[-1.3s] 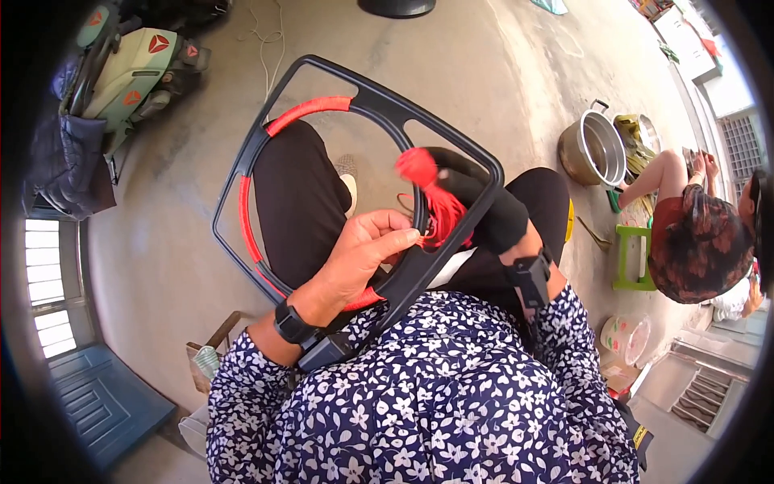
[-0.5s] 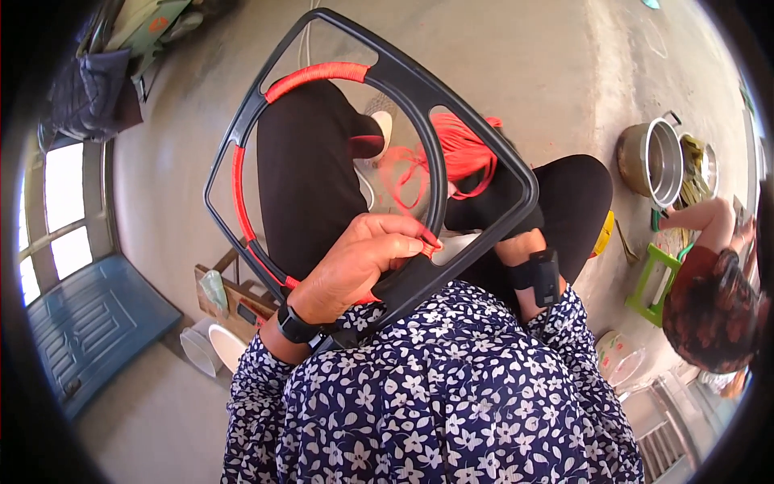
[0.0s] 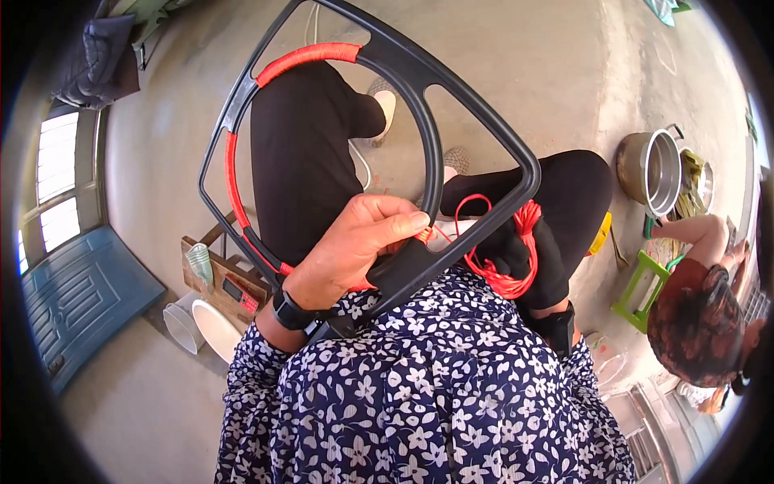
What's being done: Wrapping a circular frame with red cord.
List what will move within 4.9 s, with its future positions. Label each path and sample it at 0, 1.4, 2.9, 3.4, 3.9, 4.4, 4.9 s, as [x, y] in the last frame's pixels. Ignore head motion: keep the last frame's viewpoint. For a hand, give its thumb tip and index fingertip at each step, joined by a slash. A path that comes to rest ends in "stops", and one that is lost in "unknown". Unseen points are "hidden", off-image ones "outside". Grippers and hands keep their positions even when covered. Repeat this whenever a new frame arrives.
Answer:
black square frame with inner ring: [347, 163] [365, 150] [360, 154] stops
red cord bundle: [514, 252] [468, 139] [459, 191] [630, 251] [577, 224] [459, 186] [597, 207]
left hand: [419, 220]/[430, 233] [436, 188]/[452, 206] [434, 172]/[447, 201] [433, 181]/[458, 195] [440, 193]/[441, 206] [434, 178]/[445, 200] [432, 179]/[464, 196]
right hand: [545, 219]/[507, 199] [492, 171]/[496, 136] [455, 196]/[452, 152] [649, 233]/[641, 221] [599, 213]/[590, 195] [474, 165]/[445, 149] [604, 188]/[595, 175]

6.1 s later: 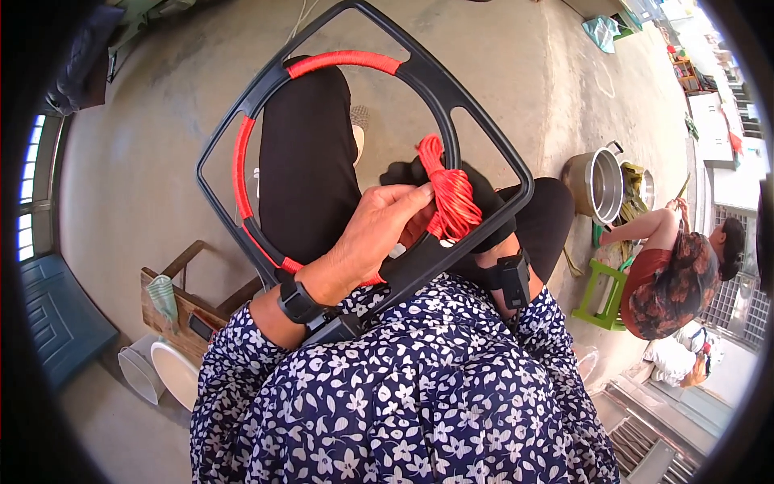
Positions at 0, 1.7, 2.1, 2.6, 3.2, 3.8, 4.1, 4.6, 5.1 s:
red cord bundle: [449, 194] [499, 168] [566, 266] [478, 209] [450, 169] [545, 249] [575, 227] [467, 178] [450, 176]
left hand: [429, 185]/[439, 212] [412, 190]/[446, 208] [430, 192]/[445, 206] [435, 201]/[436, 211] [425, 183]/[442, 201] [439, 197]/[446, 211] [438, 194]/[441, 209] [438, 203]/[438, 218] [434, 187]/[448, 206]
right hand: [451, 184]/[435, 161] [503, 170]/[501, 152] [550, 262]/[567, 245] [502, 186]/[485, 178] [475, 172]/[460, 150] [537, 255]/[545, 224] [532, 241]/[542, 211] [487, 167]/[466, 145] [470, 179]/[451, 142]

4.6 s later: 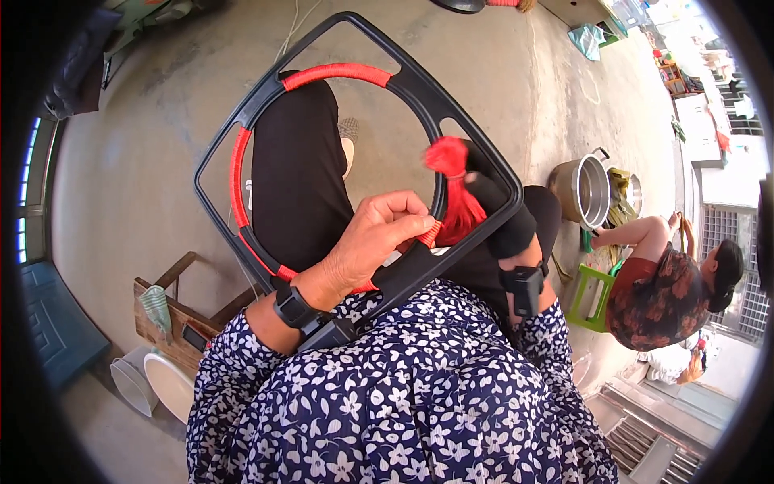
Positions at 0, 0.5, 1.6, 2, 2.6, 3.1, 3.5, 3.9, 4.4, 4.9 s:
red cord bundle: [455, 190] [437, 188] [589, 270] [556, 238] [426, 200] [498, 160] [597, 261] [574, 248] [430, 202] [549, 188]
left hand: [427, 215]/[427, 229] [423, 199]/[436, 217] [428, 207]/[442, 221] [424, 203]/[429, 217] [425, 200]/[429, 219] [417, 203]/[437, 217] [414, 200]/[434, 216] [419, 206]/[423, 217] [426, 206]/[427, 224] [412, 198]/[436, 219]
right hand: [473, 179]/[454, 158] [457, 191]/[439, 155] [585, 266]/[583, 259] [556, 239]/[560, 222] [434, 207]/[420, 175] [513, 195]/[519, 170] [589, 269]/[588, 256] [584, 244]/[578, 235] [453, 219]/[447, 176] [533, 189]/[522, 180]

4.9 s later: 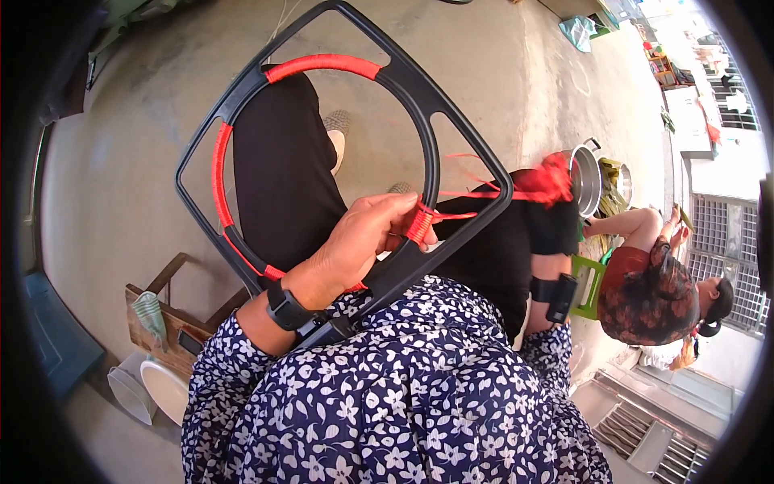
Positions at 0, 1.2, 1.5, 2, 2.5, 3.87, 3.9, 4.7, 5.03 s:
red cord bundle: [544, 181] [432, 198] [557, 200] [541, 233] [539, 232] [558, 254] [556, 256] [442, 191] [434, 202]
left hand: [408, 195]/[432, 216] [410, 187]/[429, 210] [402, 190]/[431, 215] [422, 198]/[427, 210] [424, 203]/[429, 213] [416, 199]/[433, 217] [417, 200]/[431, 216] [426, 207]/[425, 224] [411, 188]/[430, 211]
right hand: [528, 183]/[517, 174] [487, 166]/[452, 144] [555, 217]/[541, 200] [561, 218]/[554, 201] [553, 221]/[549, 206] [518, 244]/[522, 218] [519, 251]/[523, 225] [457, 213]/[450, 174] [444, 213]/[445, 174]

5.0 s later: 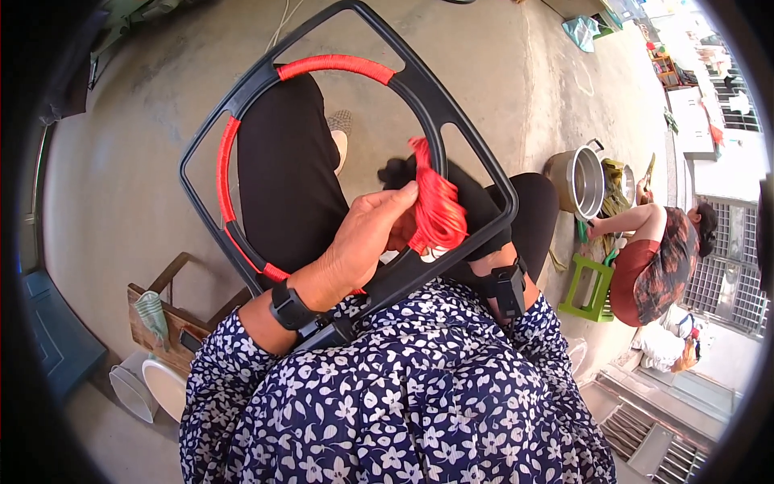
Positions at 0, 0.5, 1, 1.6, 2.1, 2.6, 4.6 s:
red cord bundle: [435, 202] [561, 230] [500, 233] [428, 199] [504, 165] [502, 264] [571, 210]
left hand: [412, 188]/[431, 211] [413, 201]/[434, 217] [423, 206]/[424, 220] [429, 199]/[427, 219] [410, 194]/[435, 213] [426, 202]/[438, 214] [406, 187]/[434, 215]
right hand: [446, 213]/[447, 174] [575, 222]/[572, 198] [529, 223]/[523, 196] [443, 212]/[426, 179] [510, 165]/[509, 149] [520, 243]/[504, 231] [579, 202]/[570, 186]

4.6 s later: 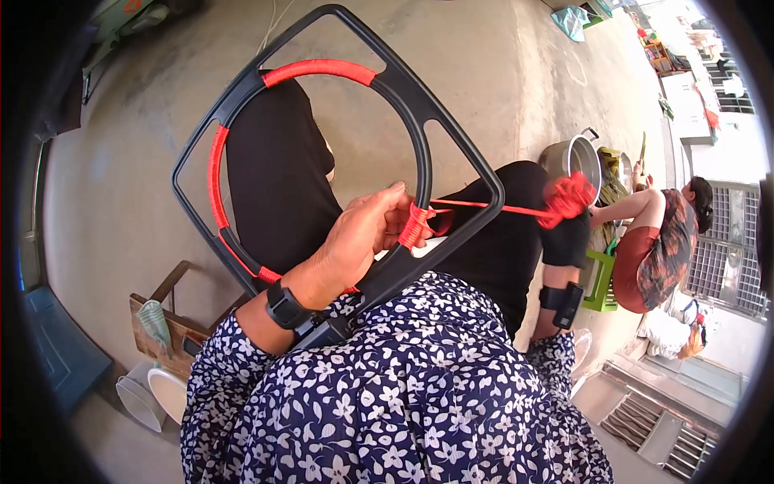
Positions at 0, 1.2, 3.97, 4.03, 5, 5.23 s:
red cord bundle: [566, 200] [423, 193] [419, 169] [457, 137] [489, 225] [437, 184]
left hand: [395, 184]/[425, 211] [419, 204]/[416, 209] [397, 185]/[420, 194] [402, 197]/[422, 204] [413, 194]/[416, 207] [412, 195]/[415, 207]
right hand: [573, 191]/[563, 175] [438, 190]/[422, 168] [450, 170]/[432, 151] [464, 168]/[446, 149] [505, 213]/[495, 192] [456, 190]/[447, 156]

